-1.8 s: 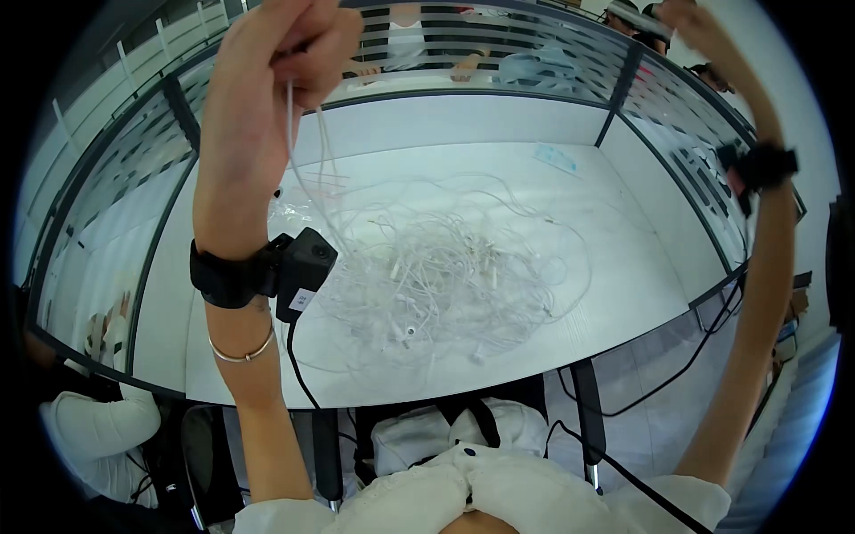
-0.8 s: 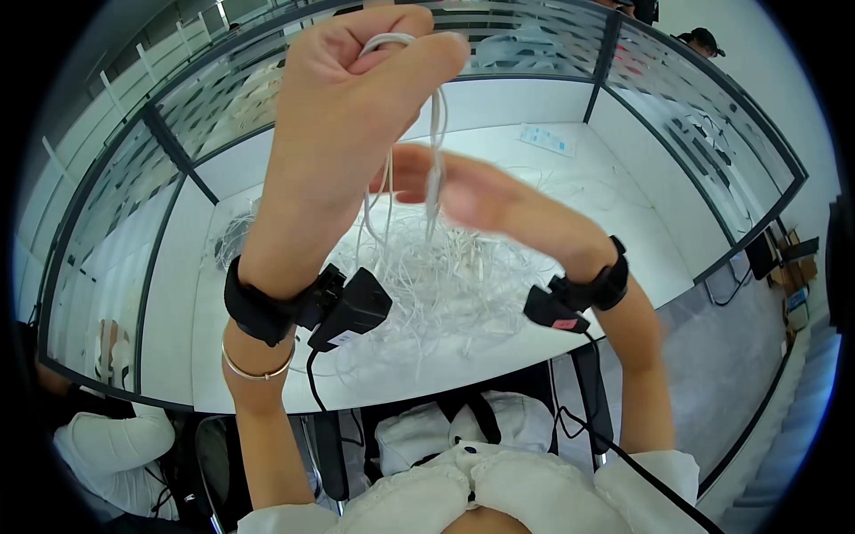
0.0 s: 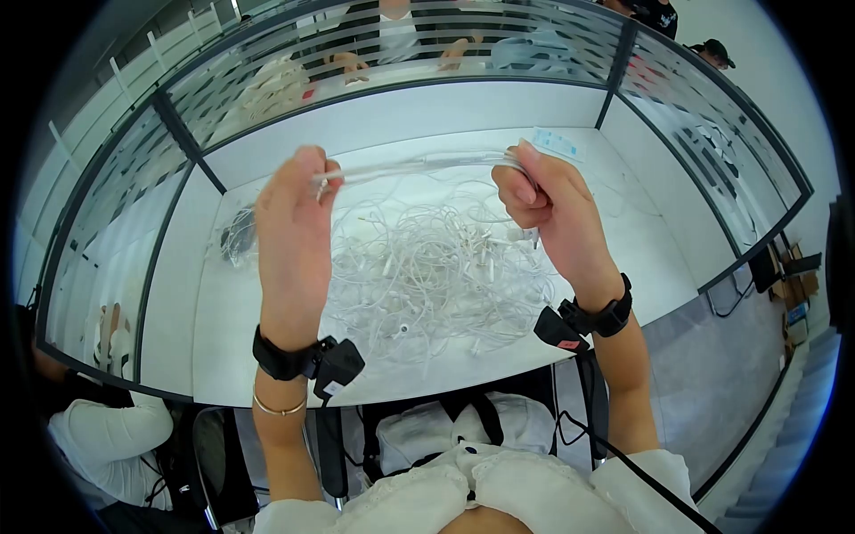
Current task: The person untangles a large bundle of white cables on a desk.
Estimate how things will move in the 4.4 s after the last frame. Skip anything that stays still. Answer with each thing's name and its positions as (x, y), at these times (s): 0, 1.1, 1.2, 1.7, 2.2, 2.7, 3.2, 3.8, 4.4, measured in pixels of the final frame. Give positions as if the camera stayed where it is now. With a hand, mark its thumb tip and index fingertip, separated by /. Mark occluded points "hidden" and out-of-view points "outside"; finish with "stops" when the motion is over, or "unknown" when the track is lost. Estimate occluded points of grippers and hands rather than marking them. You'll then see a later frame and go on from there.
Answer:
white earphone cable: (421, 164) (447, 237) (449, 231) (445, 226) (455, 225) (433, 233) (423, 221) (425, 245) (409, 259)
left hand: (300, 163)/(321, 170) (431, 253)/(444, 285) (434, 251)/(439, 283) (413, 228)/(410, 271) (414, 240)/(403, 277) (360, 220)/(360, 259) (424, 235)/(423, 273) (425, 248)/(423, 272) (394, 230)/(414, 254)
right hand: (526, 143)/(538, 203) (482, 209)/(505, 248) (482, 201)/(501, 243) (480, 193)/(496, 232) (498, 201)/(513, 241) (495, 228)/(512, 257) (433, 231)/(433, 244) (453, 275)/(436, 255) (429, 269)/(428, 256)

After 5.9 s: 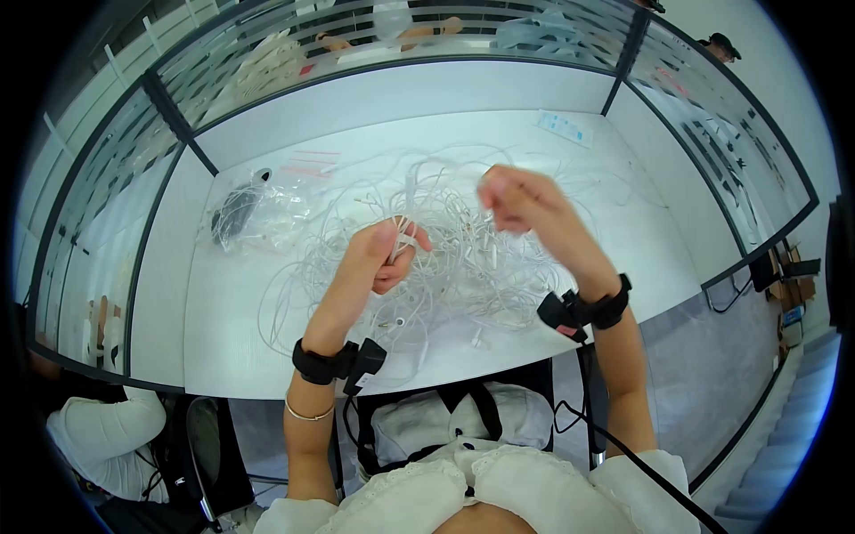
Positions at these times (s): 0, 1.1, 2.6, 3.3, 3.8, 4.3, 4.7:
white earphone cable: (414, 200) (450, 250) (434, 246) (437, 233) (451, 226) (461, 247) (452, 255)
left hand: (395, 218)/(417, 252) (446, 258)/(447, 258) (422, 237)/(429, 265) (417, 231)/(428, 258) (416, 233)/(426, 255) (424, 249)/(421, 268) (427, 255)/(421, 268)
right hand: (495, 182)/(490, 213) (456, 266)/(444, 248) (494, 181)/(477, 182) (458, 234)/(453, 233) (489, 207)/(484, 204) (491, 209)/(482, 201) (494, 196)/(485, 171)

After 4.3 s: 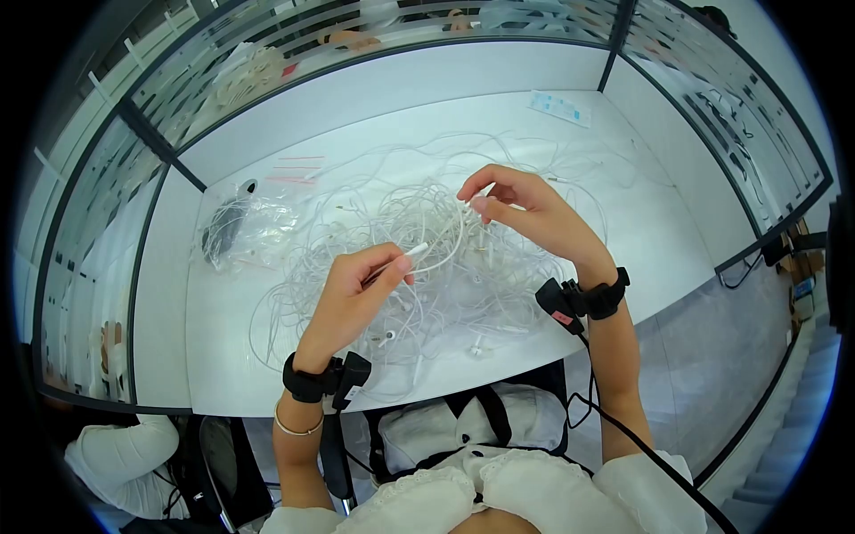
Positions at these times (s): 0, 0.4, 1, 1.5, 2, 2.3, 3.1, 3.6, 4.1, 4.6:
white earphone cable: (448, 254) (439, 263) (405, 259) (365, 222) (323, 203) (327, 216) (352, 170) (347, 174) (550, 170) (581, 99)
left hand: (405, 260)/(406, 280) (410, 266)/(406, 280) (380, 242)/(388, 258) (304, 192)/(327, 224) (276, 154)/(308, 186) (273, 146)/(308, 180) (69, 294)/(76, 283) (58, 309)/(64, 295) (277, 244)/(277, 241) (507, 293)/(496, 196)
right hand: (479, 208)/(469, 199) (479, 195)/(467, 166) (432, 274)/(438, 262) (463, 196)/(454, 193) (397, 266)/(377, 238) (354, 266)/(352, 283) (672, 133)/(685, 162) (657, 128)/(667, 154) (692, 59)/(700, 125) unknown

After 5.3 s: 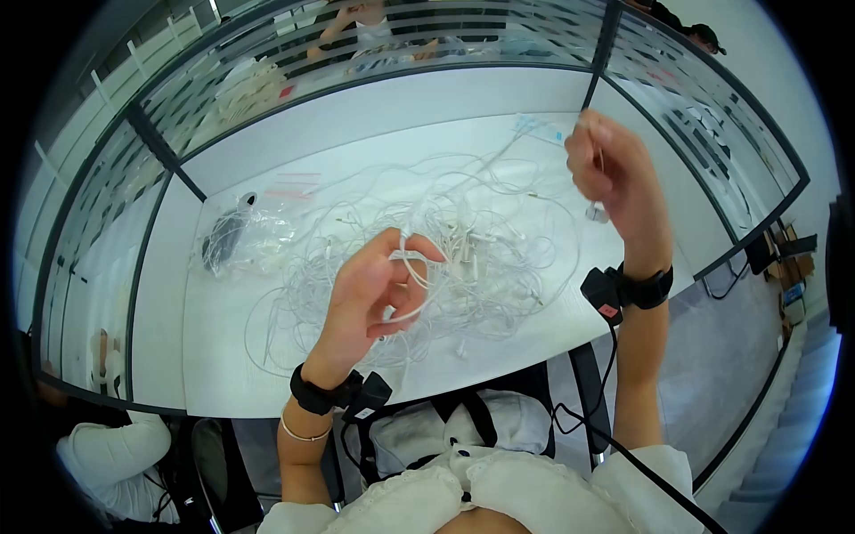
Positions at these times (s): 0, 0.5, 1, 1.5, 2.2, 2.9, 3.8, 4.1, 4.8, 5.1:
white earphone cable: (448, 207) (408, 238) (414, 250) (381, 241) (403, 276) (401, 251) (408, 255) (413, 247) (417, 257) (406, 256)
left hand: (378, 250)/(430, 256) (386, 247)/(372, 271) (392, 257)/(376, 288) (320, 215)/(343, 240) (337, 223)/(357, 250) (405, 277)/(399, 269) (401, 264)/(404, 280) (409, 264)/(418, 270) (395, 257)/(404, 263) (381, 246)/(394, 261)
right hand: (596, 126)/(589, 165) (494, 236)/(478, 227) (446, 248)/(444, 239) (483, 253)/(491, 243) (431, 263)/(424, 247) (428, 238)/(434, 240) (422, 256)/(421, 255) (435, 221)/(430, 216) (461, 191)/(447, 194) (429, 233)/(419, 233)

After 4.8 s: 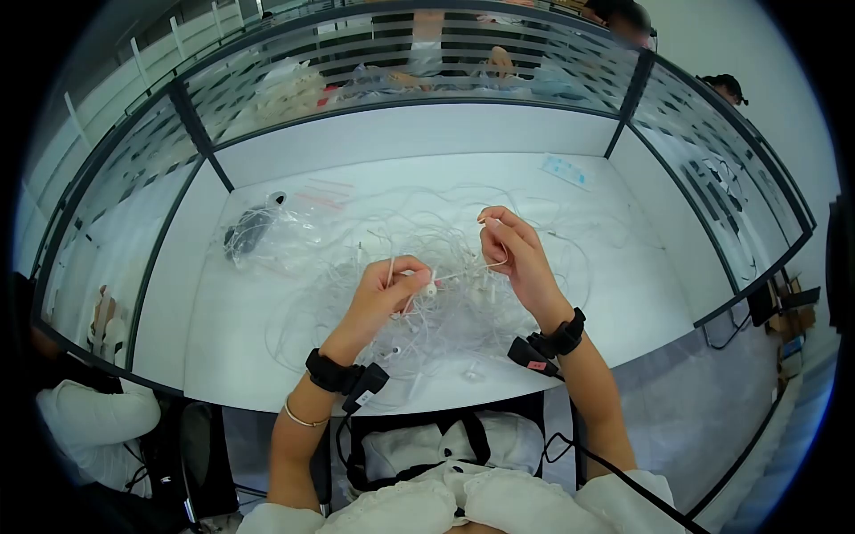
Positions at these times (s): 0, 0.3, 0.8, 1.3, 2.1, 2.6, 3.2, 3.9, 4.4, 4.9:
white earphone cable: (445, 278) (435, 275) (436, 287) (450, 288) (462, 243) (527, 208) outside (573, 113) (612, 190) (616, 198)
left hand: (425, 274)/(432, 281) (414, 263)/(423, 278) (422, 275)/(422, 299) (448, 307)/(445, 321) (364, 229)/(391, 253) (463, 165)/(438, 223) (356, 51)/(318, 93) (311, 149)/(287, 167) (409, 243)/(409, 248) (428, 219)/(418, 217)
right hand: (493, 223)/(479, 223) (459, 257)/(449, 256) (452, 273)/(444, 277) (446, 255)/(432, 269) (555, 191)/(536, 195) (552, 186)/(524, 188) (774, 71)/(756, 70) (720, 124)/(711, 131) (730, 159)/(723, 164) (767, 145)/(765, 165)

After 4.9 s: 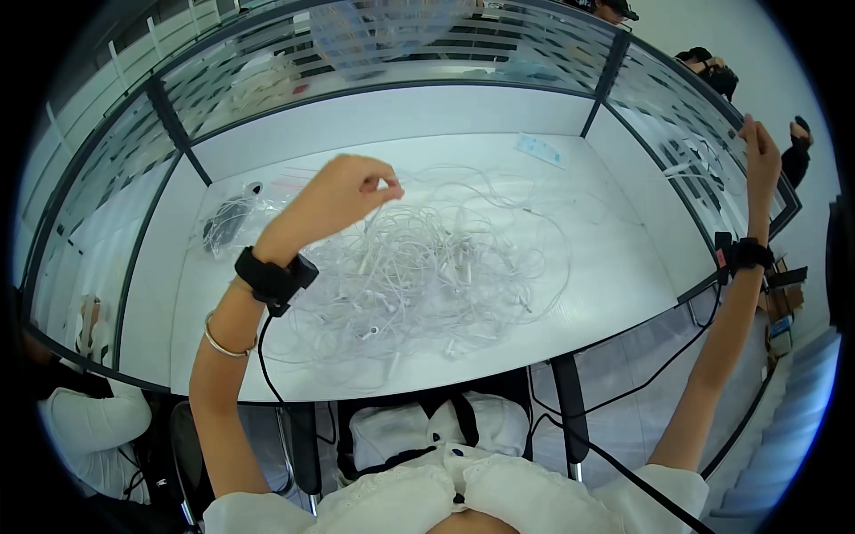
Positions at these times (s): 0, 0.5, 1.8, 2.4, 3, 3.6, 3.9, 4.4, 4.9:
white earphone cable: (588, 167) (531, 211) (421, 235) (417, 192) (422, 74) (411, 134) (401, 150) (411, 131) (407, 129)
left hand: (398, 195)/(388, 193) (409, 224)/(378, 236) (354, 278)/(345, 293) (405, 180)/(411, 202) (374, 104)/(380, 148) (393, 60)/(425, 86) (379, 77)/(415, 92) (410, 101)/(430, 128) (405, 119)/(416, 144)
right hand: (746, 117)/(744, 137) (644, 188)/(650, 201) (484, 193)/(519, 230) (415, 168)/(450, 211) (476, 77)/(496, 138) (428, 81)/(415, 136) (390, 121)/(388, 141) (404, 80)/(404, 112) (408, 87)/(414, 111)

